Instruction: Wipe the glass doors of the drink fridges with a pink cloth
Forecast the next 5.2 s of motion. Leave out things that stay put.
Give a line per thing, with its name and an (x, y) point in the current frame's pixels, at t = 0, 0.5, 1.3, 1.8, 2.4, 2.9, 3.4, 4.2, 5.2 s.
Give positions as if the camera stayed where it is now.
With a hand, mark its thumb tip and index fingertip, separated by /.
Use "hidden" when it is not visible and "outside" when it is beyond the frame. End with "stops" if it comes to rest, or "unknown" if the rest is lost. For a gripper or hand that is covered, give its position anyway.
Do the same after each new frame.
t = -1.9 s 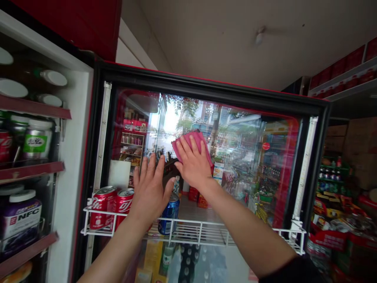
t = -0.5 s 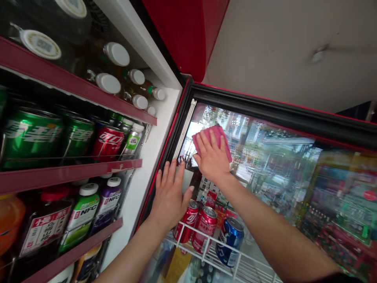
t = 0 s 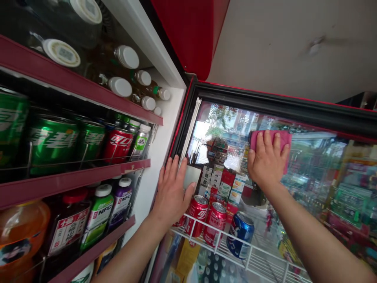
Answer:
pink cloth: (270, 149) (212, 154) (211, 166) (241, 183) (222, 178) (238, 180) (231, 173) (207, 160) (220, 144)
left hand: (191, 183)/(186, 159) (194, 191)/(186, 165) (209, 193)/(199, 166) (197, 196)/(192, 170) (195, 200)/(191, 173) (199, 198)/(195, 173) (212, 195)/(209, 170) (193, 187)/(189, 163) (205, 178)/(204, 154)
right hand: (250, 150)/(259, 132) (198, 170)/(195, 151) (210, 182)/(221, 189) (229, 199)/(214, 187) (215, 194)/(201, 186) (226, 193)/(214, 181) (220, 190)/(212, 174) (192, 173)/(187, 158) (205, 152)/(205, 135)

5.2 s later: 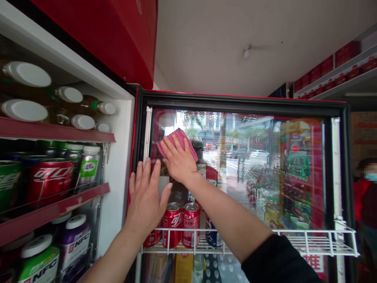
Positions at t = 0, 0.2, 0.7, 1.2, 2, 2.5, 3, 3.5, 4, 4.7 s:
pink cloth: (177, 146) (213, 142) (199, 148) (263, 140) (282, 147) (277, 165) (309, 173) (245, 178) (301, 181) (300, 167)
left hand: (167, 184)/(159, 161) (179, 181)/(171, 158) (206, 176)/(199, 154) (231, 175)/(225, 153) (259, 177)/(253, 156) (272, 180)/(265, 158) (267, 188)/(258, 166) unknown
right hand: (164, 157)/(161, 141) (199, 152)/(198, 134) (190, 161)/(184, 146) (249, 149)/(248, 132) (266, 160)/(266, 141) (262, 175)/(264, 157) (295, 188)/(296, 169) (242, 194)/(231, 177) (289, 197)/(278, 184) (286, 179)/(283, 161)

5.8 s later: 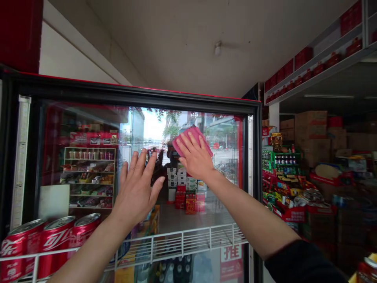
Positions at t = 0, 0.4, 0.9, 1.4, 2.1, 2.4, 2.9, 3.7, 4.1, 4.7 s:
pink cloth: (192, 143) (237, 140) (156, 150) (212, 148) (151, 148) (129, 149) (95, 146) (69, 171) (118, 182) (97, 185)
left hand: (161, 178)/(156, 155) (139, 177)/(133, 154) (130, 178)/(123, 155) (81, 184)/(71, 160) (52, 190)/(43, 164) (19, 198)/(10, 168) (12, 203)/(9, 175) (2, 219)/outside outside (55, 219)/(45, 189)
right hand: (181, 155)/(178, 138) (228, 141)/(235, 127) (145, 165)/(136, 148) (197, 148)/(211, 133) (135, 161)/(135, 139) (114, 156)/(118, 134) (81, 165)/(71, 146) (47, 192)/(32, 178) (118, 200)/(85, 201) (84, 209)/(63, 205)

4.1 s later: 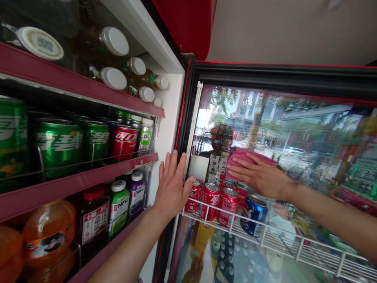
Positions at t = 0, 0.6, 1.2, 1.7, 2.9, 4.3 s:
pink cloth: (250, 164) (225, 161) (313, 175) outside (349, 156) (270, 136)
left hand: (190, 177)/(185, 154) (220, 181)/(216, 157) unknown
right hand: (243, 179)/(226, 172) (219, 178)/(206, 170) (297, 193)/(288, 176) (370, 190)/outside (319, 163)/(337, 141) (246, 147)/(253, 125)

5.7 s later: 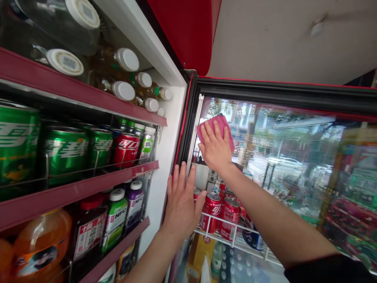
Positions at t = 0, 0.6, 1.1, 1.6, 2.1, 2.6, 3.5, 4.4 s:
pink cloth: (215, 134) (265, 174) (245, 174) (207, 170) (223, 169) (283, 182) (343, 181) outside
left hand: (199, 191)/(194, 167) (207, 201)/(200, 177) (202, 213)/(194, 187) (202, 217)/(193, 191) (221, 210)/(210, 188) unknown
right hand: (200, 143)/(201, 124) (260, 191)/(243, 183) (241, 190)/(224, 183) (201, 185)/(187, 179) (218, 186)/(205, 177) (272, 197)/(263, 184) (318, 192)/(325, 173) (351, 172)/outside

